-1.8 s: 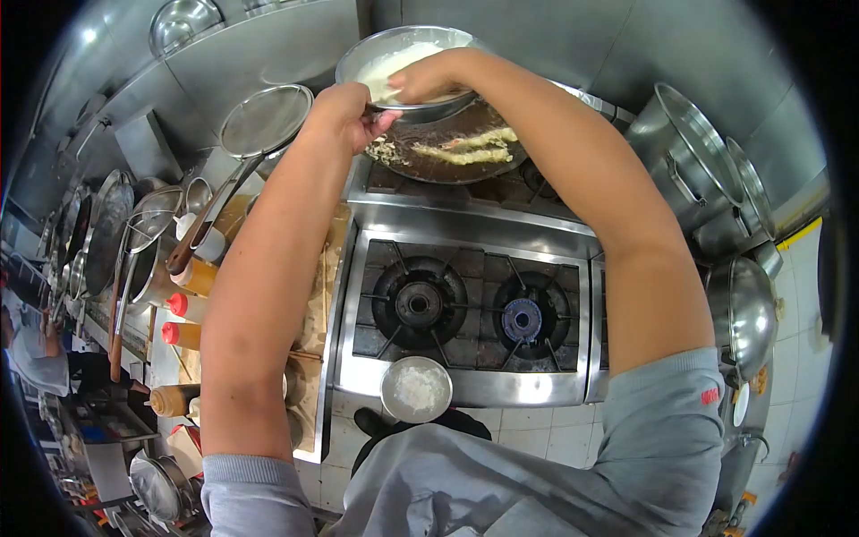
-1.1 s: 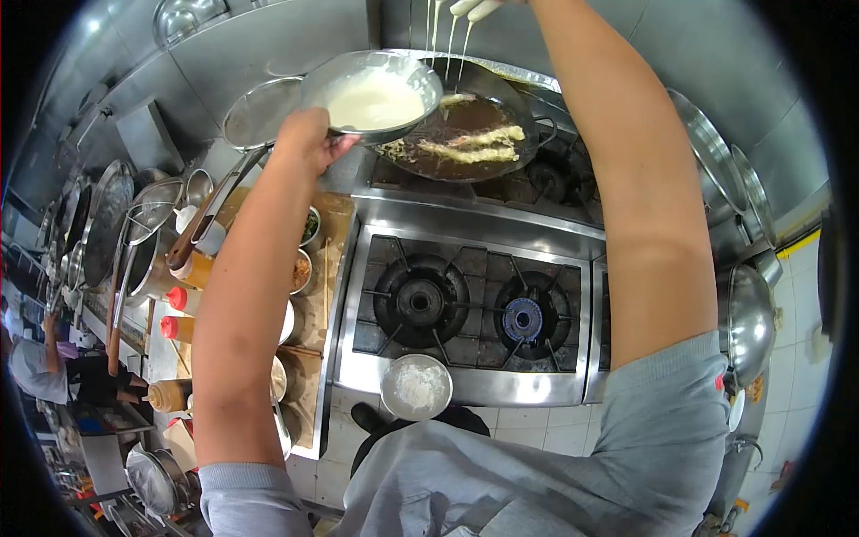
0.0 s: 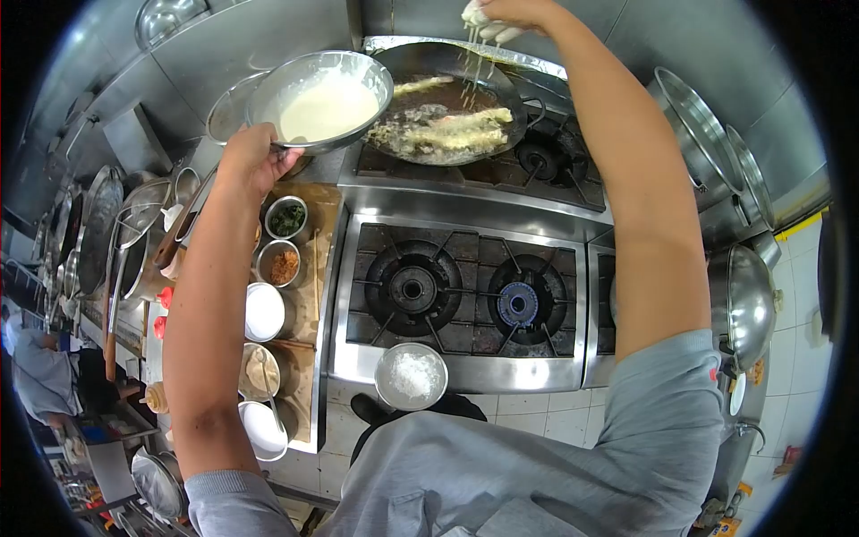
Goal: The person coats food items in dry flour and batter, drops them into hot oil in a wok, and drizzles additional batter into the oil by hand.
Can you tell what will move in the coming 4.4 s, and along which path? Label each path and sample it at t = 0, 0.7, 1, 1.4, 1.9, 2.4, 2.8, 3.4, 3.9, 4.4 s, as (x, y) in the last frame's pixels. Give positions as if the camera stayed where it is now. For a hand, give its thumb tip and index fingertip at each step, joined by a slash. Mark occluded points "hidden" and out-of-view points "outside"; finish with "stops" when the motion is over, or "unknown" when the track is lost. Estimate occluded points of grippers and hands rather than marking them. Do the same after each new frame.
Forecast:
steel bowl of batter: (321, 101) (341, 99) (375, 90) (396, 54) (374, 63) (321, 114) (312, 123) (310, 128) (306, 133) (346, 106)
left hand: (278, 130)/(279, 129) (293, 130)/(298, 124) (327, 117)/(335, 111) (359, 75)/(361, 73) (327, 88)/(329, 85) (279, 147)/(280, 141) (268, 161)/(268, 151) (266, 165)/(264, 154) (262, 172)/(263, 156) (301, 138)/(301, 128)
right hand: (480, 12)/(470, 18) (513, 24)/(502, 29) outside (385, 91)/(374, 56) outside (475, 14)/(478, 19) (516, 27)/(515, 32) (457, 34)/(452, 32) (460, 37)/(454, 31) (467, 14)/(471, 16)

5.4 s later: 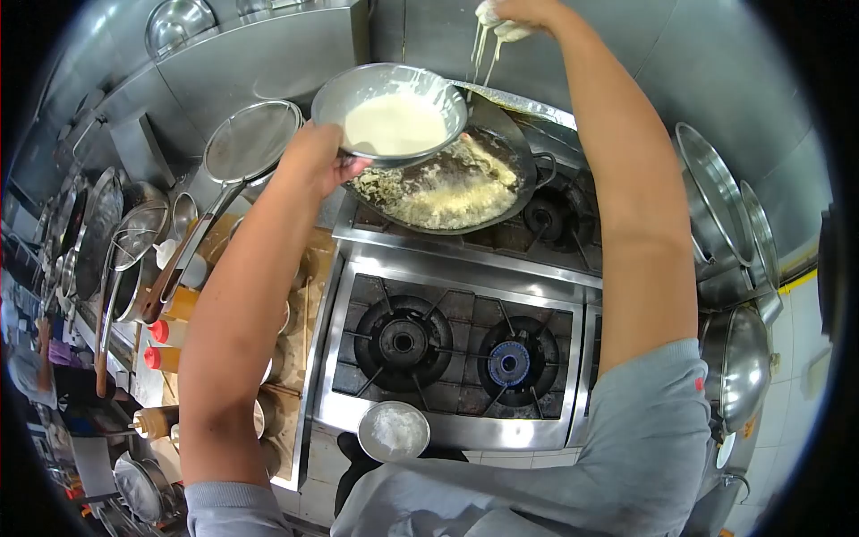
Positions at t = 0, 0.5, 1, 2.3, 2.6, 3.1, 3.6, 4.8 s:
steel bowl of batter: (389, 114) (351, 142) (346, 152) (435, 105) (461, 93) (421, 106) (329, 143) hidden
left hand: (347, 135)/(348, 125) (301, 170)/(299, 156) (297, 182)/(295, 166) (387, 123)/(389, 114) (423, 107)/(427, 104) (372, 126)/(377, 116) (282, 178)/(279, 161) unknown
right hand: (486, 16)/(486, 22) (531, 75)/(523, 70) (513, 49)/(518, 52) (456, 88)/(440, 70) (465, 129)/(449, 109) (541, 31)/(532, 27) (488, 64)/(477, 54) unknown

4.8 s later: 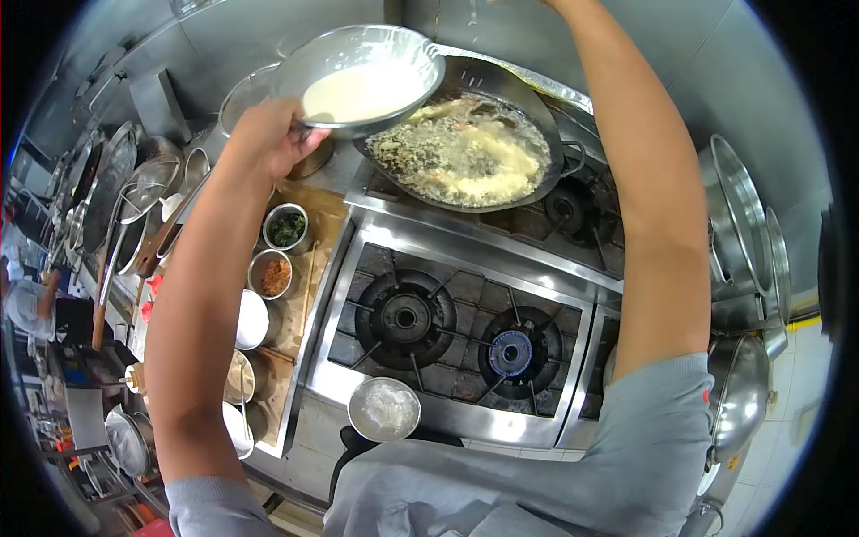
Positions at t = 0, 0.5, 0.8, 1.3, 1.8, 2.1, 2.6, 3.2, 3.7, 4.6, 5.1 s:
steel bowl of batter: hidden (354, 56) (318, 65) (267, 112) (265, 116) (264, 118) (278, 120) (320, 92) (332, 64) (277, 121) (280, 125)

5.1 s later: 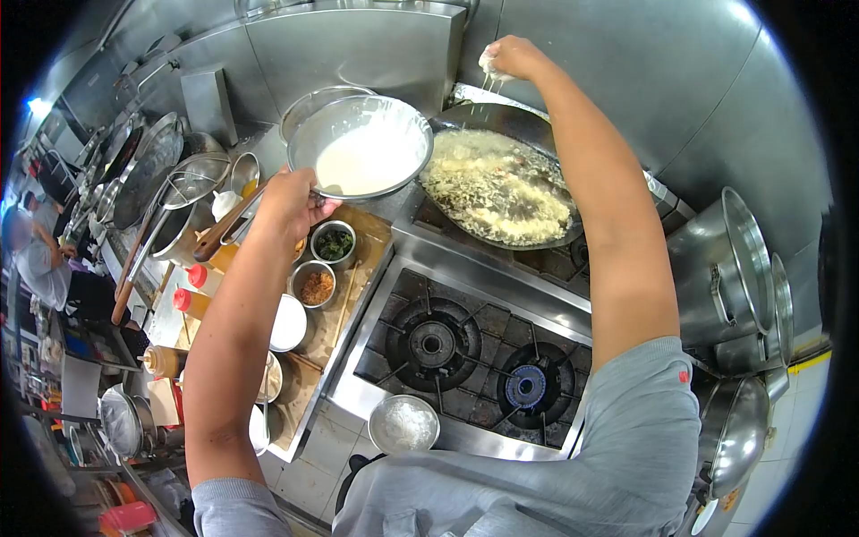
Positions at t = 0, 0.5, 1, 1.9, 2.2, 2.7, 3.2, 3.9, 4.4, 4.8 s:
steel bowl of batter: (360, 148) (366, 151) (368, 154) (370, 157) (380, 152) (465, 123) (481, 126) (437, 138) (465, 144) (500, 141)
left hand: (315, 178)/(314, 163) (321, 181)/(317, 166) (321, 185)/(319, 165) (326, 187)/(325, 166) (335, 184)/(336, 163) (429, 140)/(433, 135) (442, 144)/(444, 137) (393, 157)/(385, 144) (421, 162)/(421, 152) (458, 156)/(460, 156)
right hand: (493, 65)/(484, 59) (523, 70)/(517, 66) (511, 75)/(504, 69) (516, 82)/(513, 83) (515, 61)/(512, 57) (455, 149)/(444, 109) (561, 49)/(552, 44) (583, 94)/(576, 87) (583, 89)/(576, 83) (475, 177)/(459, 139)

